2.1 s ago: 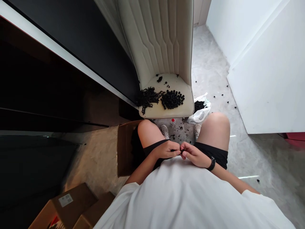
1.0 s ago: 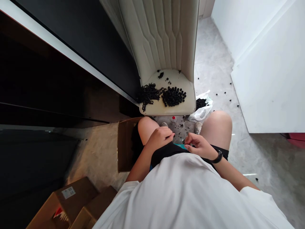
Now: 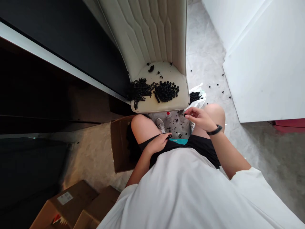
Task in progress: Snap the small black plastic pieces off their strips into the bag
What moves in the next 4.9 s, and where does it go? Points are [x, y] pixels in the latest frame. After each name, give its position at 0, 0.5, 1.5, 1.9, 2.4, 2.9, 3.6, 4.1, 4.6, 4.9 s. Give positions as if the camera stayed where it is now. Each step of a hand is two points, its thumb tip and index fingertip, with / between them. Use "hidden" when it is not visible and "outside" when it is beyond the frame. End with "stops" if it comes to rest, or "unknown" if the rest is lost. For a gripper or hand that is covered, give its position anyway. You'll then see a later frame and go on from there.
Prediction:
black plastic strip: [168, 137] [167, 137] [168, 130] [169, 132] [170, 134] [169, 134] [167, 134] [166, 136] stops
small round black plastic piece: [185, 114] [181, 95] stops
left hand: [167, 141]/[172, 135] [170, 139]/[171, 136] [174, 134]/[170, 123] [176, 133]/[175, 133] [174, 137]/[171, 139] [172, 134]/[169, 138] [175, 135]/[173, 138] [170, 139]/[169, 142] [168, 137]/[166, 138] [169, 135]/[168, 138]
right hand: [184, 117]/[186, 115] [181, 96]/[180, 94] [173, 129]/[176, 133] [172, 127]/[180, 132] [174, 127]/[178, 134] [172, 127]/[178, 133] [171, 132]/[173, 133] [170, 135]/[172, 136] [172, 132]/[169, 135] [168, 135]/[171, 134]

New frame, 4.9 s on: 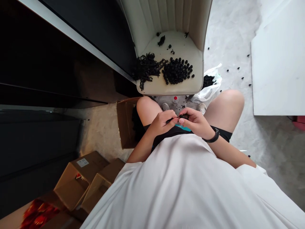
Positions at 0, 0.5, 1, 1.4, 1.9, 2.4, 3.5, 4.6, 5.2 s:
black plastic strip: [172, 120] [166, 121] [171, 114] [171, 118] [167, 120] [167, 116] [173, 121] [175, 121] [172, 121]
small round black plastic piece: [184, 117] [201, 104] [195, 105] [196, 93] [192, 81] stops
left hand: [178, 120]/[176, 123] [171, 120]/[164, 126] [172, 118]/[173, 108] [172, 120]/[174, 115] [167, 125]/[171, 113] [170, 117]/[170, 107] [178, 123]/[178, 108] [174, 120]/[176, 122] [175, 124]/[172, 121]
right hand: [178, 120]/[180, 119] [201, 105]/[193, 104] [197, 106]/[192, 104] [195, 93]/[195, 93] [191, 83]/[191, 81] [190, 107]/[189, 108] [180, 117]/[179, 119] [179, 117]/[180, 121] [178, 119]/[180, 122]

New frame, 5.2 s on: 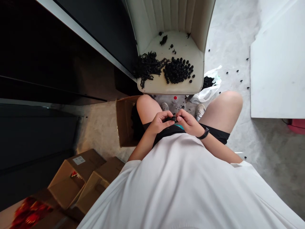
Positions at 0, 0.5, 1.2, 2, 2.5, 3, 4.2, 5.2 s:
black plastic strip: [171, 119] [173, 118] [171, 121] [172, 119] [168, 120] [168, 113] [173, 116] [173, 117]
small round black plastic piece: hidden hidden [179, 119] [199, 89] [194, 80] stops
left hand: [175, 122]/[172, 120] [174, 114]/[171, 122] [176, 121]/[171, 127] [171, 124]/[173, 112] [170, 122]/[168, 109] [171, 115]/[169, 103] [178, 117]/[175, 119] [174, 112]/[172, 119]
right hand: [178, 117]/[179, 120] [174, 120]/[178, 121] [179, 120]/[177, 120] [199, 91]/[199, 89] [197, 82]/[195, 82] [194, 88]/[193, 89] [178, 112]/[180, 116] [175, 117]/[177, 119]

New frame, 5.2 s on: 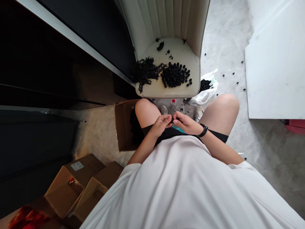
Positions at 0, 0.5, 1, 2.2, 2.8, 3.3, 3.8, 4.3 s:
small round black plastic piece: hidden hidden [178, 119] [187, 87] stops
left hand: [171, 116]/[170, 122] [173, 114]/[170, 124] [177, 122]/[172, 128] [175, 128]/[175, 124] [171, 124]/[171, 122] [176, 123]/[177, 122] [171, 120]/[172, 117] [173, 122]/[174, 114]
right hand: [173, 121]/[175, 122] [172, 123]/[172, 119] [178, 119]/[178, 119] [186, 90]/[184, 88] [187, 93]/[189, 90] [207, 119]/[210, 106] [206, 113]/[199, 111] [181, 122]/[176, 116]

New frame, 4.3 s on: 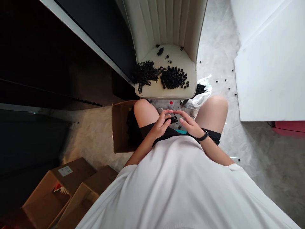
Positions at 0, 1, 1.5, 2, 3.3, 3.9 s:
black plastic strip: [171, 119] [171, 121] [171, 122] [171, 125] stops
left hand: [171, 119]/[172, 112] [178, 122]/[174, 126] [177, 121]/[172, 127] [171, 122]/[168, 129] [177, 131]/[172, 131] [178, 129]/[175, 130]
right hand: [179, 119]/[174, 114] [175, 119]/[176, 124] [174, 120]/[177, 126] [171, 125]/[175, 128] [174, 123]/[176, 127] [178, 125]/[171, 124]

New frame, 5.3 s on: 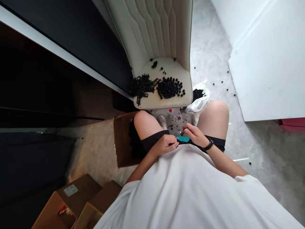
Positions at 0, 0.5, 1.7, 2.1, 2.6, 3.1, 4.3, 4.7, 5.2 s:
black plastic strip: [173, 144] [175, 137] hidden [169, 128] [168, 129] [168, 129] [173, 128] [166, 129] [173, 130]
small round black plastic piece: [183, 133] [185, 120] [183, 89] stops
left hand: [180, 143]/[170, 148] [178, 137]/[179, 138] unknown
right hand: [184, 129]/[183, 133] [185, 122]/[184, 121] [186, 96]/[185, 88] [172, 124]/[173, 127] [170, 126]/[175, 131] [171, 127]/[174, 130] [173, 130]/[175, 131] [171, 132]/[173, 133] [172, 132]/[168, 126]

